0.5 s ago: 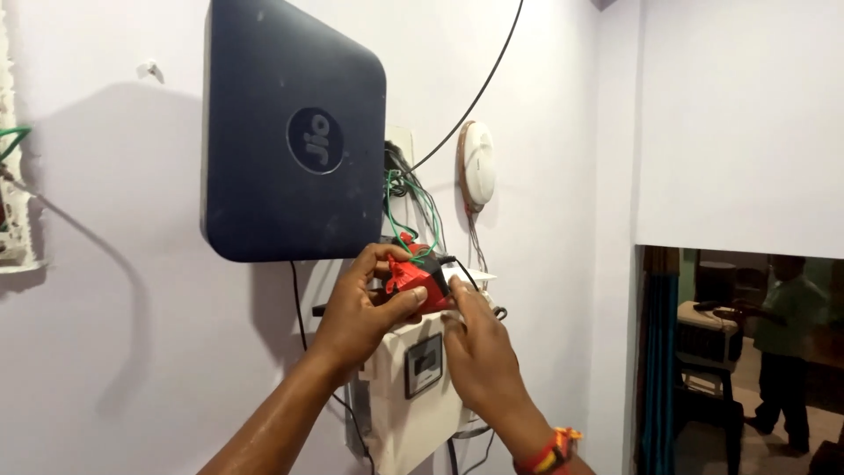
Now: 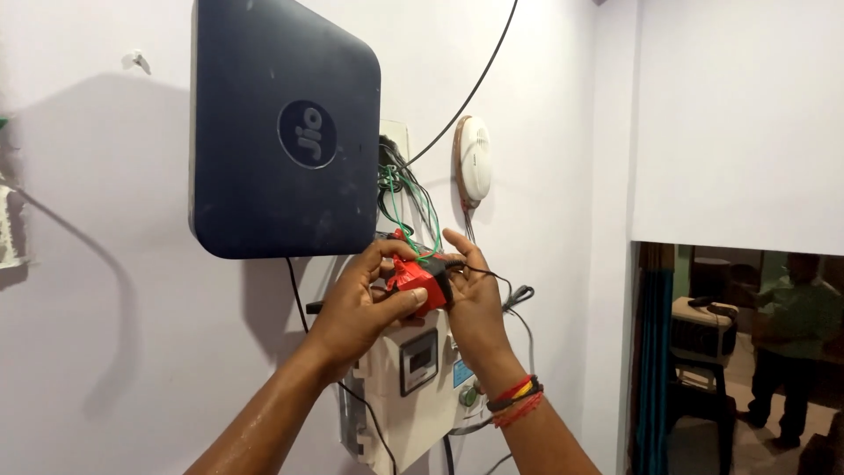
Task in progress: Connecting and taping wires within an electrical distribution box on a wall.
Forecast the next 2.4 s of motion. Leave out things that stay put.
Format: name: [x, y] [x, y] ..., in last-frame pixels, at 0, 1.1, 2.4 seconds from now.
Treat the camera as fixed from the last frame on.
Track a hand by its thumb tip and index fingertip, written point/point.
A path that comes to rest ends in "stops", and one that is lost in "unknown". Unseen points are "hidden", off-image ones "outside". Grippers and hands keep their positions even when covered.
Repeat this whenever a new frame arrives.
red electrical tape roll: hidden [446, 316] [464, 323]
left hand: [420, 291]/[413, 255] [427, 281]/[423, 259] [437, 301]/[433, 274]
right hand: [435, 272]/[445, 233] [448, 316]/[447, 307] [457, 350]/[463, 331]

